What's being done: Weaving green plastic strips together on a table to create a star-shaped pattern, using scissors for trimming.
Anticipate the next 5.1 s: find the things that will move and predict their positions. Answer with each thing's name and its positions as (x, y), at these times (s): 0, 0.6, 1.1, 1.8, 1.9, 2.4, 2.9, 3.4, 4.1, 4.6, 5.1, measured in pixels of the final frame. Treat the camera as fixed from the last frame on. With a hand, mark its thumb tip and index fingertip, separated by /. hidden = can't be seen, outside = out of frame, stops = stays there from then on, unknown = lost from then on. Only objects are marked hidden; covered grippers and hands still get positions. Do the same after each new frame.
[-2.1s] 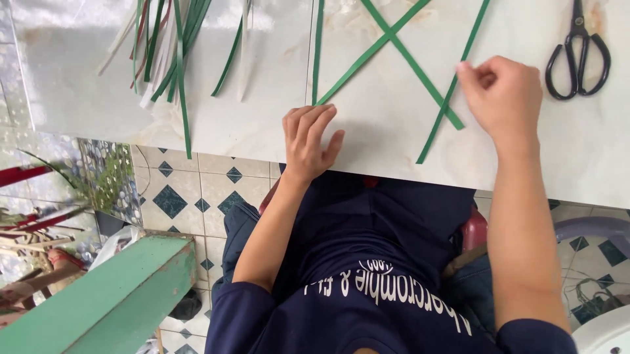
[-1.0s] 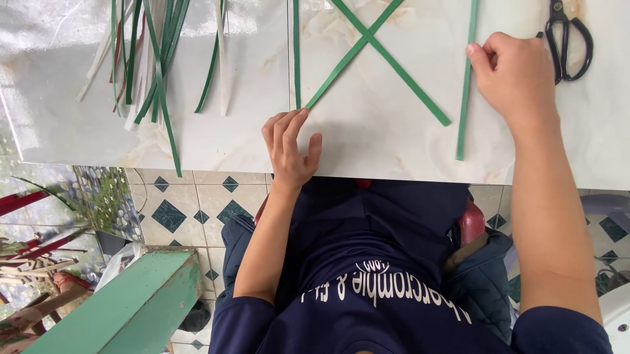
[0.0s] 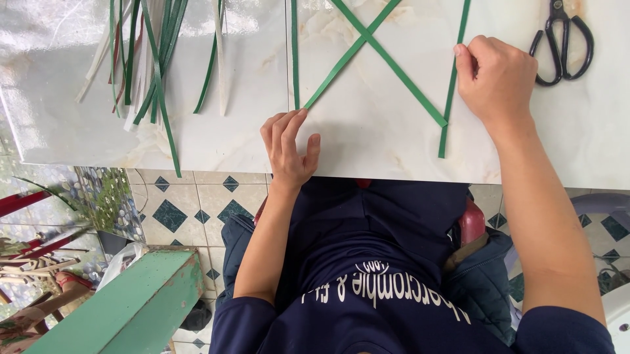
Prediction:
left hand: (314, 133)/(304, 115) (314, 133)/(304, 116) (319, 133)/(311, 116) (372, 134)/(373, 117) (401, 128)/(400, 102) (426, 111)/(417, 79) (428, 106)/(420, 78) (428, 107)/(418, 75) (428, 96)/(419, 73) stops
right hand: (465, 47)/(483, 72) (458, 46)/(480, 67) (455, 44)/(479, 65) (453, 44)/(478, 64) (452, 44)/(477, 65) (455, 44)/(478, 64) (458, 43)/(477, 66) stops

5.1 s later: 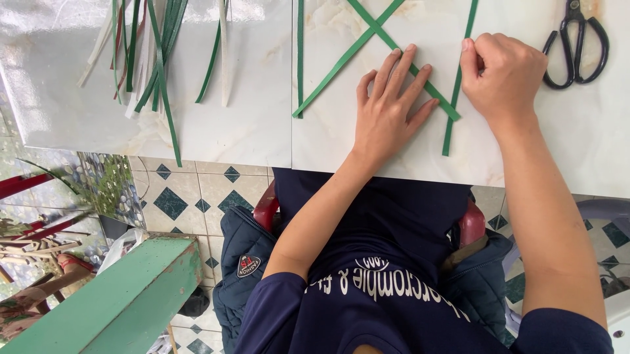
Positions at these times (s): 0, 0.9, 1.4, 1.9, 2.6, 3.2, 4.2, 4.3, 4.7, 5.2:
left hand: (435, 95)/(428, 69) (434, 95)/(426, 69) (433, 94)/(427, 70) (433, 95)/(427, 70) (350, 53)/(346, 15) (348, 59)/(350, 17) (349, 63)/(354, 22) (350, 63)/(354, 22) (421, 93)/(422, 67) (433, 95)/(424, 73)

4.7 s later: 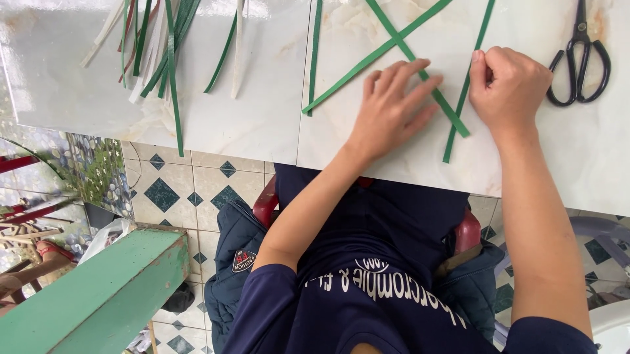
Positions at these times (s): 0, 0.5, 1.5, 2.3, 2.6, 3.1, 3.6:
green plastic strip: (472, 67) (471, 66) (470, 53) stops
green plastic strip: (406, 49) (404, 47) (396, 38) (370, 2) (391, 31) (404, 41) (404, 41)
left hand: (433, 100)/(436, 75) (444, 103)/(437, 81) (379, 55)/(384, 40) (372, 54)/(382, 40) (372, 55)/(382, 40) (376, 53)/(386, 41) (424, 171)/(405, 180)
right hand: (485, 50)/(495, 83) (485, 50)/(493, 83) (409, 34)/(400, 23) (386, 10)/(373, 3) (398, 1)/(398, 14) (556, 10)/(546, 12) (574, 71)/(594, 54)

